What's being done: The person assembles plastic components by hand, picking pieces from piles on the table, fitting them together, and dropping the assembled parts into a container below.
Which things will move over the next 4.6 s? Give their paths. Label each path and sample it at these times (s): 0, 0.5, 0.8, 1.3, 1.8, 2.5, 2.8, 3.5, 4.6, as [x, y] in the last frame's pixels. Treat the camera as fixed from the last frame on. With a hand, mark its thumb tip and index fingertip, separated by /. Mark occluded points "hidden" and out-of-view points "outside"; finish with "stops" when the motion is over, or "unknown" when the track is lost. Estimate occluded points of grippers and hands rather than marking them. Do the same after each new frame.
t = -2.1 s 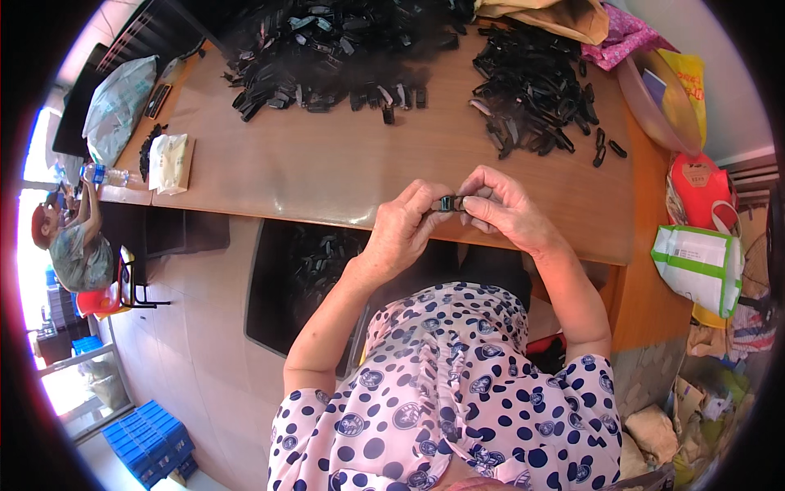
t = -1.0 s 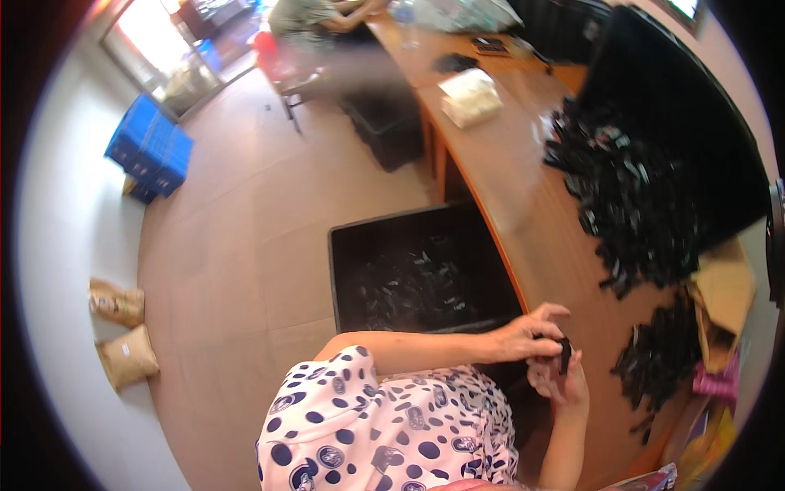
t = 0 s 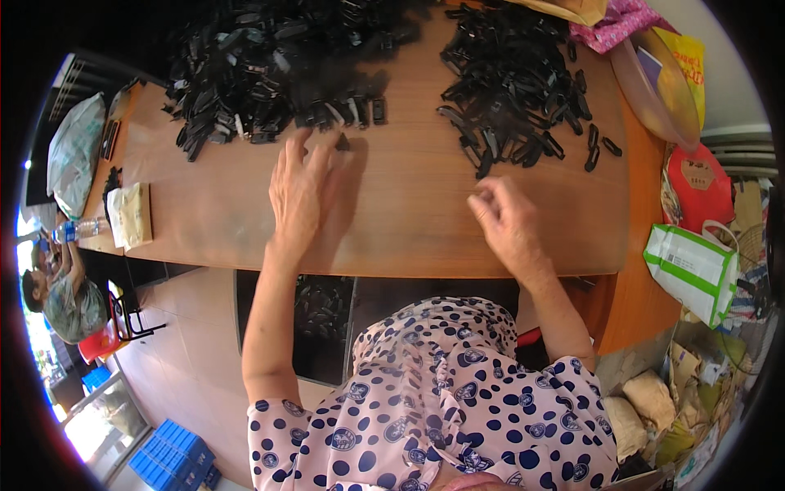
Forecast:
black plastic clip body: [340, 142] [311, 175] [304, 184] [400, 235] [424, 247] [428, 277] [427, 265] [398, 193] hidden
black plastic loop piece: hidden [459, 157] [468, 164] [443, 242] [445, 250] [438, 277] [434, 264] [401, 195] hidden
black plastic loop piece: hidden [415, 153] [415, 153] [415, 153] [415, 153] [415, 153] [415, 153] [415, 153] [428, 188]
left hand: [334, 163]/[329, 138] [315, 181]/[310, 171] [300, 191]/[292, 183] [410, 245]/[412, 226] [428, 259]/[426, 239] [436, 289]/[434, 267] [426, 273]/[424, 254] [395, 190]/[407, 182] [401, 204]/[390, 182]
right hand: [467, 205]/[476, 195] [467, 163]/[478, 158] [473, 171]/[482, 168] [452, 244]/[451, 231] [455, 252]/[447, 239] [443, 274]/[448, 272] [438, 263]/[442, 259] [407, 206]/[391, 206] [436, 186]/[446, 177]

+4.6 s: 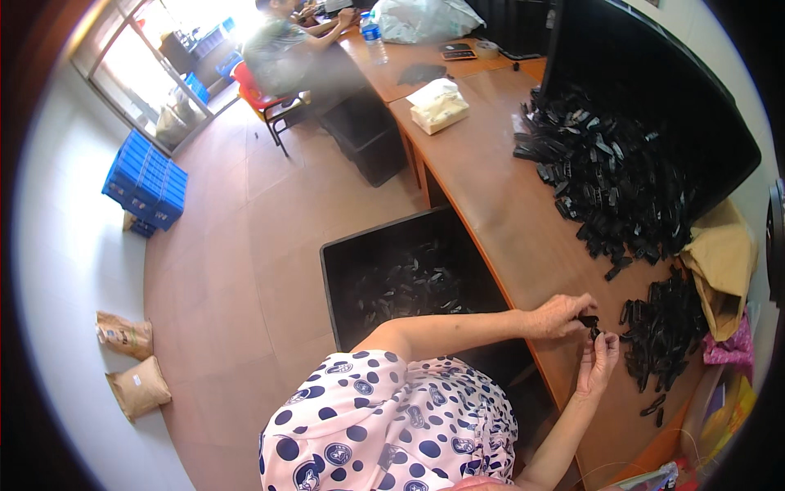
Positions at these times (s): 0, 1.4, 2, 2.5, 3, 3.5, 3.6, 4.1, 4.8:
black plastic loop piece: [595, 333] [573, 365] [554, 353] [506, 330] hidden hidden hidden hidden hidden
black plastic clip body: [587, 320] [566, 358] [551, 350] [503, 327] hidden hidden hidden hidden hidden
black plastic clip body: hidden hidden hidden [621, 277] [621, 277] [622, 271] [609, 280] [583, 342] [572, 368]
black plastic loop piece: [653, 410] [653, 410] [653, 410] [653, 410] [653, 410] [656, 410] [653, 400] [599, 361] [580, 374]
left hand: [582, 324]/[590, 309] [559, 363]/[571, 352] [545, 362]/[552, 350] [508, 333]/[511, 336] [587, 264]/[606, 265] [603, 266]/[614, 267] [598, 281]/[610, 275] [580, 350]/[586, 344] [566, 368]/[578, 363]
right hand: [600, 335]/[607, 338] [576, 367]/[573, 363] [561, 356]/[539, 347] [508, 335]/[486, 332] [639, 410]/[641, 412] [650, 408]/[651, 411] [647, 401]/[647, 401] [593, 366]/[595, 359] [582, 377]/[582, 378]

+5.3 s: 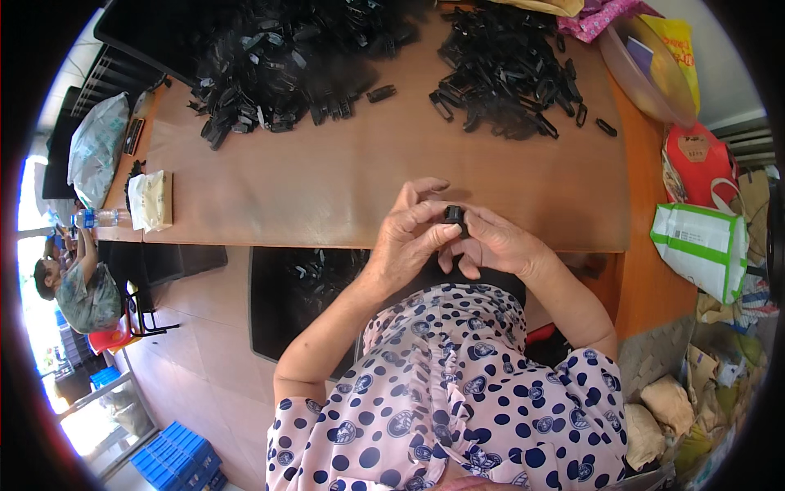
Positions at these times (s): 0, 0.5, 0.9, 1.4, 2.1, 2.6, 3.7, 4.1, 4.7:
black plastic clip body: [381, 93] [381, 93] [384, 102] [433, 163] [435, 226] [409, 260] [426, 256] [429, 273] [391, 275]
black plastic loop piece: [442, 107] [442, 107] [425, 103] [452, 154] [458, 211] [426, 256] [438, 256] [438, 274] [396, 279]
left hand: [456, 226]/[459, 209] [407, 138]/[411, 133] [377, 112]/[369, 103] [429, 179]/[415, 164] [442, 240]/[436, 218] [410, 271]/[406, 254] [428, 266]/[425, 244] [426, 281]/[425, 262] [389, 281]/[400, 265]
right hand: [463, 212]/[433, 215] [436, 160]/[435, 152] [436, 106]/[433, 95] [455, 159]/[459, 141] [459, 213]/[456, 197] [427, 251]/[429, 247] [442, 253]/[445, 252] [442, 272]/[446, 272] [396, 287]/[382, 293]

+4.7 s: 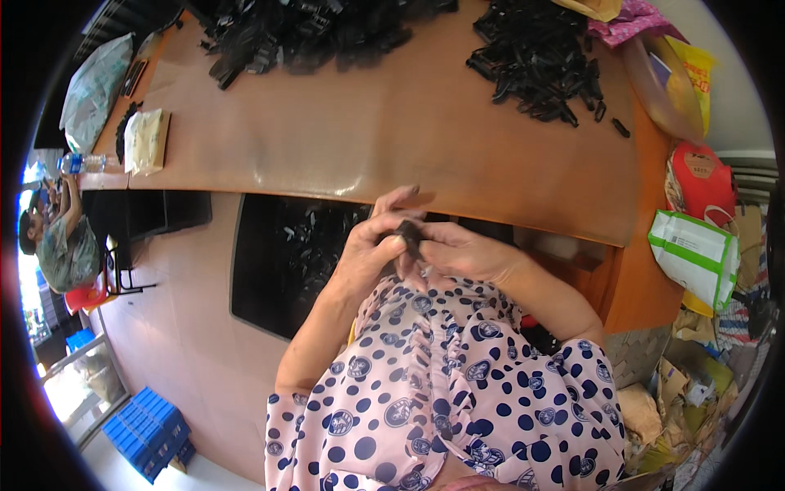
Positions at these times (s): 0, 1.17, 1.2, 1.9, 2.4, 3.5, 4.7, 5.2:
black plastic clip body: hidden [371, 78] [374, 78] [441, 109] [468, 134] [473, 169] [506, 111] [479, 92]
black plastic loop piece: hidden [514, 105] [524, 107] [493, 136] [490, 144] [487, 169] [509, 114] [482, 94]
tan paper sack: [591, 7] [591, 7] [591, 7] [591, 7] [591, 7] [591, 7] [591, 7] outside
left hand: [406, 241]/[417, 226] [360, 77]/[375, 63] [362, 80]/[375, 64] [442, 106]/[441, 90] [475, 150]/[471, 132] [463, 181]/[480, 152] [520, 114]/[522, 116] [490, 95]/[486, 100]
right hand: [415, 247]/[395, 254] [508, 114]/[513, 104] [511, 114]/[516, 105] [500, 136]/[500, 131] [503, 140]/[500, 134] [494, 163]/[496, 161] [521, 120]/[495, 127] [582, 15]/[578, 3]

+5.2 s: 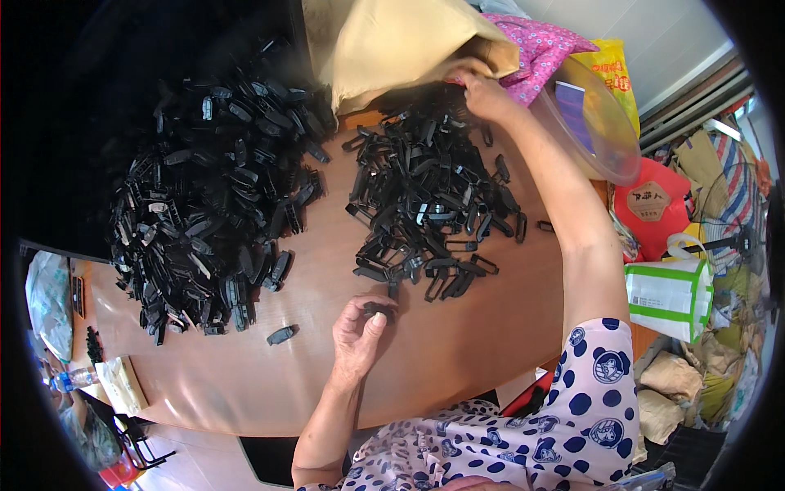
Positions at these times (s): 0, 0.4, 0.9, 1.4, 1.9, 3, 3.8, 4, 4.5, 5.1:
black plastic clip body: [375, 311] [392, 322] [394, 316] [393, 314] [378, 304] hidden hidden hidden hidden hidden
black plastic loop piece: [379, 312] [395, 323] [398, 317] [397, 315] [381, 305] hidden hidden hidden hidden hidden
glossy black plastic clip body: [282, 334] [282, 334] [282, 334] [282, 334] [282, 334] [297, 342] [388, 384] [365, 409] [379, 418] [381, 436]
black plastic loop piece: hidden hidden hidden hidden hidden [442, 345] [439, 343] [390, 389] [392, 410] [391, 425]
pile of black plastic loop pieces: [429, 196] [429, 196] [426, 197] [412, 226] [400, 233] [396, 252] stops
left hand: [386, 318]/[387, 308] [408, 327]/[402, 314] [408, 321]/[404, 310] [405, 316]/[402, 306] [385, 305]/[389, 298] [305, 341]/[294, 333] [393, 384]/[382, 372] [374, 407]/[364, 391] [378, 415]/[374, 405] [383, 432]/[380, 422]
right hand: [468, 88]/[460, 71] [435, 72]/[442, 46] [430, 105]/[433, 98] [464, 116]/[471, 107] [437, 175]/[430, 165] [451, 350]/[454, 344] [440, 346]/[427, 311] [399, 390]/[394, 370] [396, 409]/[396, 396] [392, 425]/[400, 417]

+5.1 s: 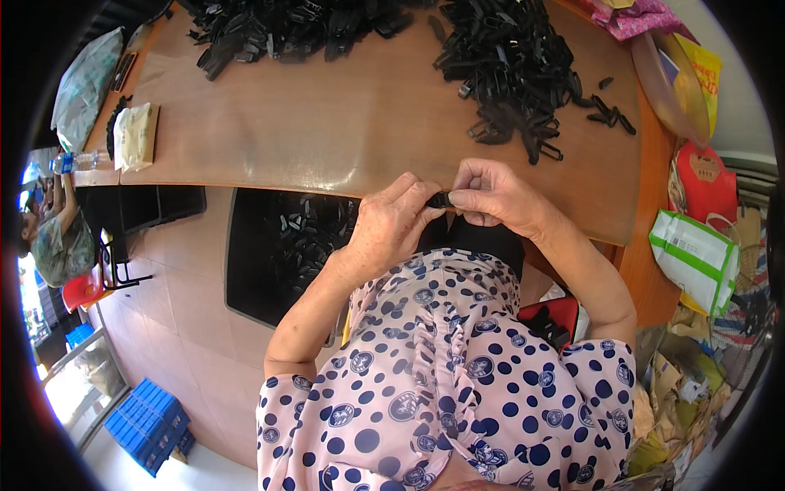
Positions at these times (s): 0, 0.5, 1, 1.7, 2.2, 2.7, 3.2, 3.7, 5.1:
glossy black plastic clip body: [437, 200] [436, 216] hidden hidden hidden hidden hidden hidden hidden
black plastic loop piece: [448, 199] [434, 224] hidden hidden hidden hidden hidden hidden hidden
black plastic clip body: [392, 25] [392, 25] [392, 25] [410, 26] [472, 156] [478, 185] [469, 197] [467, 193] hidden
black plastic loop piece: hidden hidden hidden [513, 120] [496, 149] [495, 187] [480, 198] [473, 202] hidden
black plastic loop piece: hidden hidden hidden hidden hidden [485, 128] [485, 128] [485, 128] [496, 108]
left hand: [432, 209]/[438, 189] [433, 223]/[437, 204] [340, 250]/[319, 233] [406, 34]/[402, 22] [462, 147]/[464, 137] [468, 197]/[472, 177] [458, 207]/[462, 186] [461, 208]/[461, 191] [385, 30]/[379, 17]
right hand: [452, 195]/[461, 195] [441, 220]/[400, 216] [463, 195]/[467, 165] [508, 129]/[509, 124] [508, 149]/[500, 145] [503, 188]/[498, 182] [488, 199]/[488, 199] [484, 193]/[471, 197] [492, 117]/[493, 103]

